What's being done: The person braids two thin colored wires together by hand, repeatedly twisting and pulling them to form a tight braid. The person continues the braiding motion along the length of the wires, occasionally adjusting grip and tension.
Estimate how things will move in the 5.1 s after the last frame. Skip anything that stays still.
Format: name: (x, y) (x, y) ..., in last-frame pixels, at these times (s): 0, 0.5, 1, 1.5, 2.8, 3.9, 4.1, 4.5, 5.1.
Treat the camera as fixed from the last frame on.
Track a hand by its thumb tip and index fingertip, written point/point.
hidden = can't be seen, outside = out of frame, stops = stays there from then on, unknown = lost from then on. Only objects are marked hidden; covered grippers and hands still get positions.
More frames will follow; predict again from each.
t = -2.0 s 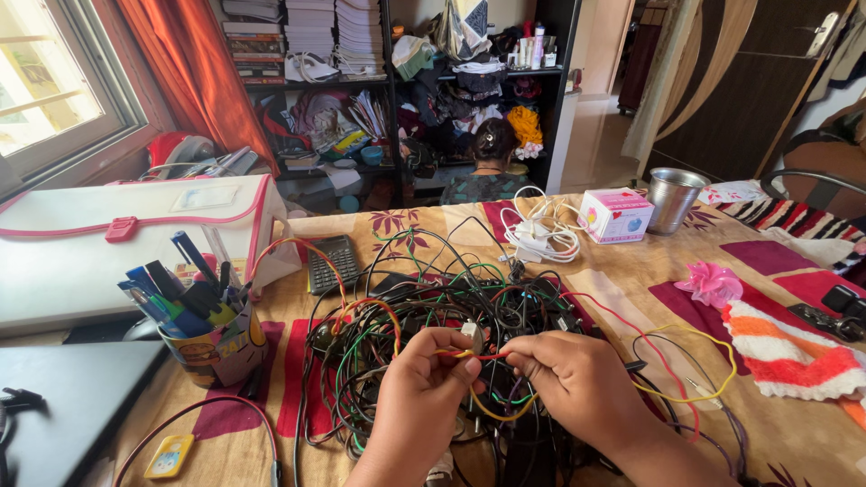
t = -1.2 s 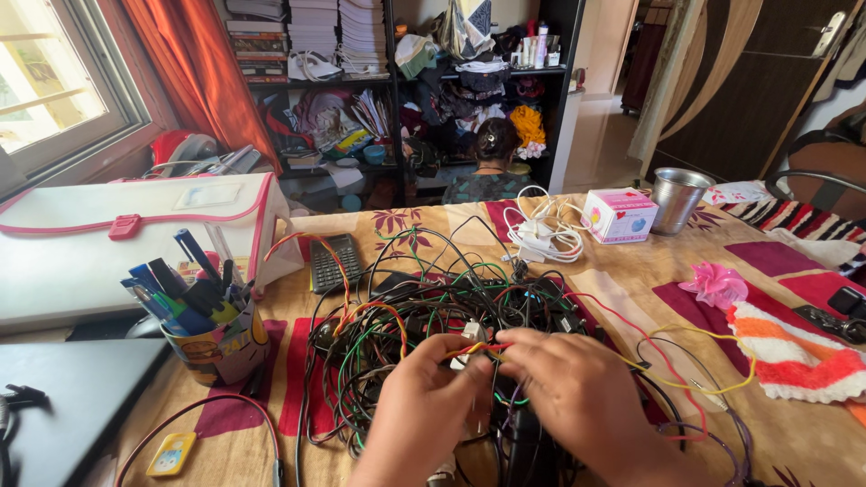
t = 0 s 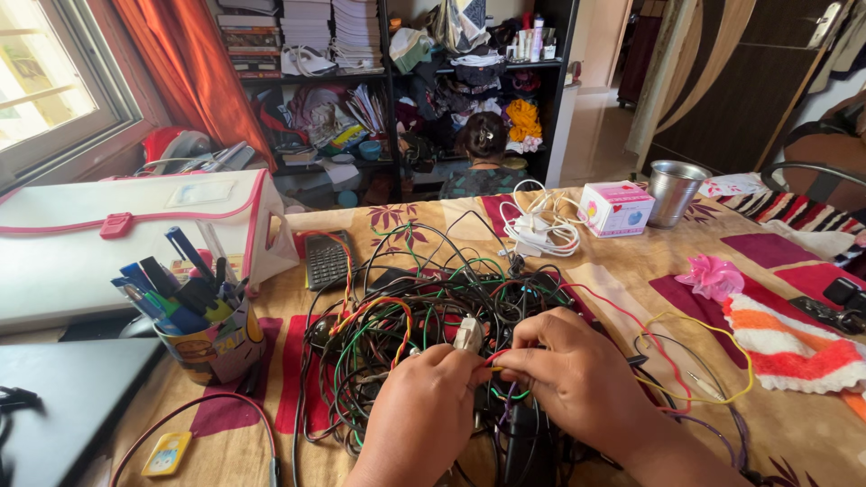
red and yellow wire pair: (491, 363) (481, 370) (494, 376) (405, 314) (471, 352) (399, 328) (364, 304) (373, 312) (488, 381)
left hand: (468, 384)/(473, 378) (465, 374)/(469, 340) (504, 395)/(479, 387) (379, 323)/(370, 339) (468, 364)/(463, 356) (368, 326)/(383, 339) (325, 311)/(348, 327) (340, 306)/(360, 321) (471, 365)/(457, 366)
right hand: (515, 377)/(502, 358) (503, 378)/(494, 356) (513, 374)/(504, 354) (719, 278)/(721, 263) (484, 395)/(485, 369) (664, 275)/(682, 257) (691, 274)/(704, 258) (709, 284)/(711, 255) (611, 313)/(634, 277)

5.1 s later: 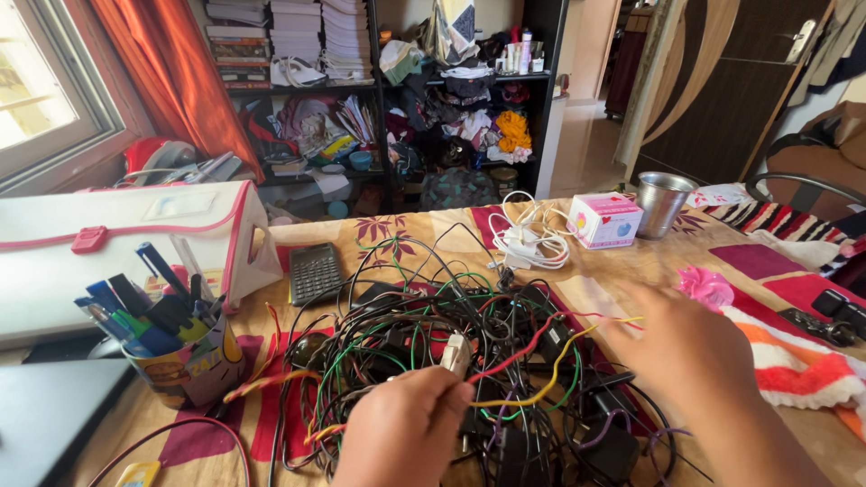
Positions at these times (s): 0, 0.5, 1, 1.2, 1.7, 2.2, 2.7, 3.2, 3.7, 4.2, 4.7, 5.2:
red and yellow wire pair: (484, 403) (480, 411) (501, 412) (454, 379) (460, 373) (462, 375) (483, 418) (503, 437) (465, 383) (444, 377) (482, 390) (500, 384)
left hand: (466, 386)/(452, 387) (463, 401)/(452, 403) (511, 438)/(475, 445) (420, 384)/(423, 397) (428, 379)/(447, 407) (458, 388)/(454, 358) (480, 397)/(458, 398) (488, 435)/(473, 420) (451, 399)/(434, 422) (461, 399)/(435, 432) (460, 400)/(455, 388) (476, 410)/(480, 372)
right hand: (610, 331)/(634, 293) (495, 420)/(487, 389) (529, 387)/(523, 372) (595, 327)/(598, 308) (573, 374)/(572, 329) (492, 405)/(483, 383) (489, 390)/(484, 378) (519, 445)/(493, 408) (561, 382)/(529, 344) (458, 408)/(456, 364) (526, 392)/(490, 378) (491, 411)/(523, 395)

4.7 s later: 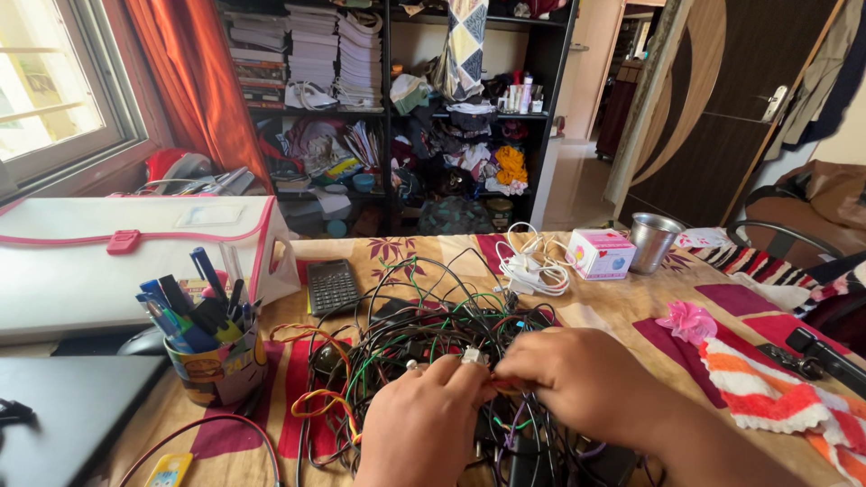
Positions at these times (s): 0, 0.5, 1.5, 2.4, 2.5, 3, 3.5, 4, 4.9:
red and yellow wire pair: (501, 387) (518, 381) (433, 336) (514, 386) (509, 390) (527, 403) (465, 376) (482, 392) (490, 386)
left hand: (483, 395)/(478, 384) (498, 402)/(503, 369) (408, 350)/(415, 342) (511, 393)/(497, 386) (513, 396)/(498, 394) (524, 414)/(494, 421) (447, 366)/(431, 389) (472, 382)/(456, 399) (486, 399)/(474, 375)
right hand: (539, 391)/(507, 378) (508, 405)/(536, 393) (748, 352)/(750, 324) (520, 409)/(534, 376) (531, 410)/(522, 379) (562, 382)/(544, 368) (761, 377)/(749, 333) (513, 425)/(496, 360) (574, 366)/(552, 339)

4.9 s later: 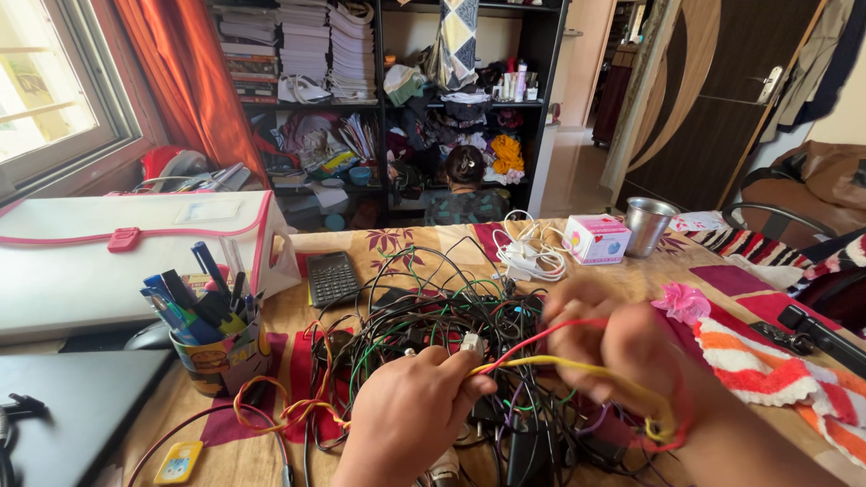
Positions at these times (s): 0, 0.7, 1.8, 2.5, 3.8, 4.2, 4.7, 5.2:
red and yellow wire pair: (490, 368) (498, 376) (504, 370) (495, 363) (499, 376) (505, 385) (524, 389) (488, 378)
left hand: (487, 381)/(474, 358) (493, 389)/(469, 394) (503, 386)/(486, 367) (486, 375)/(492, 350) (474, 388)/(484, 380) (503, 398)/(494, 385) (502, 411)/(505, 395) (464, 370)/(468, 369)
right hand: (571, 346)/(550, 321) (634, 286)/(611, 301) (518, 369)/(506, 325) (513, 383)/(501, 363) (519, 376)/(511, 383) (507, 378)/(506, 397) (518, 385)/(522, 392) (545, 393)/(514, 383)

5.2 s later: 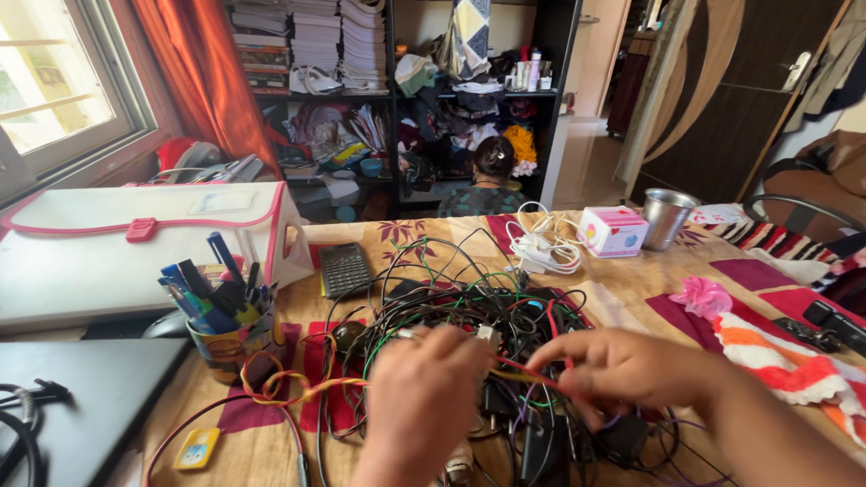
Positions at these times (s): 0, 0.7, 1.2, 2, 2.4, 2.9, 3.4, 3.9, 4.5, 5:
red and yellow wire pair: (501, 371) (494, 356) (492, 360) (493, 360) (491, 351) (498, 357) (508, 372) (506, 365) (456, 332) (502, 366)
left hand: (477, 362)/(481, 361) (479, 350)/(472, 355) (467, 365)/(483, 348) (481, 360)/(469, 369) (478, 358)/(474, 357) (492, 378)/(492, 346) (517, 379)/(499, 359) (513, 373)/(498, 371) (450, 336)/(442, 341) (491, 374)/(482, 374)
right hand: (559, 386)/(527, 377) (609, 324)/(611, 293) (531, 372)/(532, 354) (669, 352)/(655, 282) (512, 362)/(501, 338) (530, 370)/(504, 349) (525, 362)/(523, 349) (530, 364)/(530, 374) (771, 267)/(723, 259) (513, 382)/(493, 343)

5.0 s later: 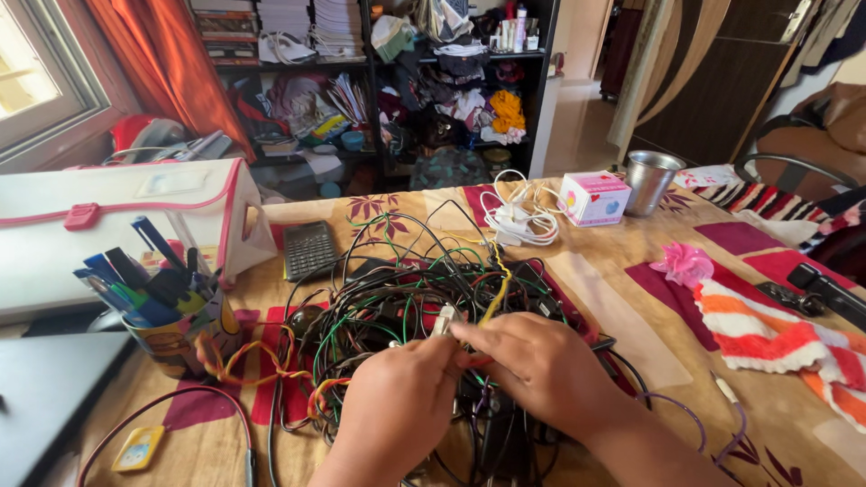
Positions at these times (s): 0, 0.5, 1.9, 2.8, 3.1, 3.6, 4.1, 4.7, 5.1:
red and yellow wire pair: (471, 354) (494, 360) (482, 352) (523, 383) (504, 372) (478, 356) (486, 349) (501, 384) (480, 357)
left hand: (458, 363)/(450, 364) (472, 380)/(462, 376) (467, 363)/(461, 361) (523, 398)/(498, 403) (511, 382)/(481, 397) (485, 365)/(462, 379) (481, 366)/(472, 361) (494, 384)/(493, 372) (454, 369)/(459, 355)
right hand: (483, 371)/(460, 330) (511, 359)/(488, 322) (530, 332)/(530, 304) (525, 334)/(532, 356) (550, 316)/(554, 300) (631, 271)/(643, 267) (501, 349)/(478, 325) (519, 386)/(497, 348) (648, 306)/(583, 248)

